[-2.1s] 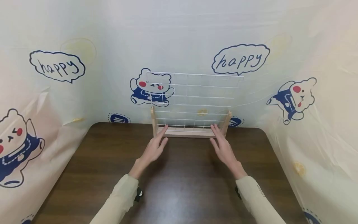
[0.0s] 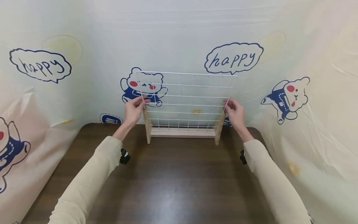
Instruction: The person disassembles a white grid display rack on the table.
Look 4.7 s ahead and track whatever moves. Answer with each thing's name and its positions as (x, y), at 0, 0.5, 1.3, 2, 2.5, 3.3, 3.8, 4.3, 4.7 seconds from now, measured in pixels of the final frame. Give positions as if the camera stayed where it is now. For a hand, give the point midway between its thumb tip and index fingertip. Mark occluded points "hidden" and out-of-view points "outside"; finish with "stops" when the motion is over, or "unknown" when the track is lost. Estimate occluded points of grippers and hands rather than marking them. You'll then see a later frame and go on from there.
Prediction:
white wire grid panel: (185, 104) (186, 104) (185, 103) (185, 102) (185, 100) (185, 97) (185, 93) (186, 90) (186, 89)
left hand: (141, 99) (141, 100) (141, 97) (140, 96) (138, 94) (138, 90) (137, 87) (136, 82) (138, 81)
right hand: (220, 103) (220, 103) (219, 102) (221, 101) (221, 98) (223, 95) (224, 92) (226, 88) (227, 88)

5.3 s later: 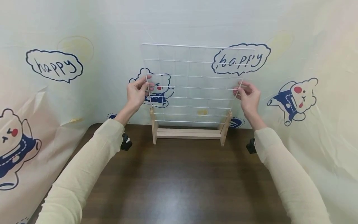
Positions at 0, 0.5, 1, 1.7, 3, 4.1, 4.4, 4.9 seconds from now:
white wire grid panel: (193, 87) (193, 85) (193, 82) (194, 77) (194, 71) (194, 71) (193, 77) (192, 88)
left hand: (145, 79) (144, 76) (143, 72) (140, 67) (139, 59) (136, 59) (137, 66) (137, 77)
right hand: (234, 85) (235, 82) (236, 79) (238, 74) (241, 67) (243, 67) (241, 75) (239, 87)

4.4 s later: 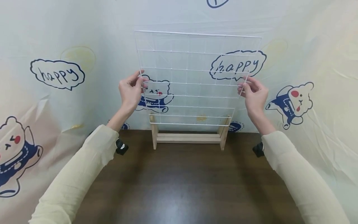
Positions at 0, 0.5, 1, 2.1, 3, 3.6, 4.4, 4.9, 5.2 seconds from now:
white wire grid panel: (192, 83) (191, 94) (190, 104) (190, 117) (192, 127) (192, 133) (192, 146) (192, 152) (192, 155)
left hand: (137, 73) (137, 83) (137, 92) (139, 103) (141, 112) (142, 119) (144, 132) (144, 138) (144, 141)
right hand: (238, 80) (236, 91) (233, 100) (231, 109) (234, 118) (232, 124) (231, 137) (230, 143) (228, 145)

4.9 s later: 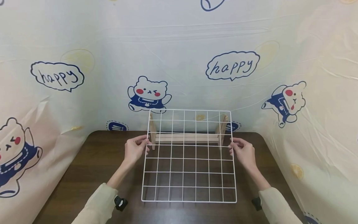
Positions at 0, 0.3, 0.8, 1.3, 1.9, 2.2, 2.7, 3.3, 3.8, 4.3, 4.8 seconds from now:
white wire grid panel: (190, 151) (189, 154) (190, 157) (188, 160) (189, 165) (189, 166) (189, 169) (188, 174) (189, 178) (188, 183) (187, 184)
left hand: (143, 138) (143, 141) (143, 145) (142, 148) (144, 152) (144, 153) (144, 157) (144, 162) (146, 167) (145, 172) (145, 174)
right hand: (226, 141) (225, 144) (224, 147) (223, 151) (223, 154) (223, 156) (223, 158) (221, 164) (222, 168) (220, 172) (219, 173)

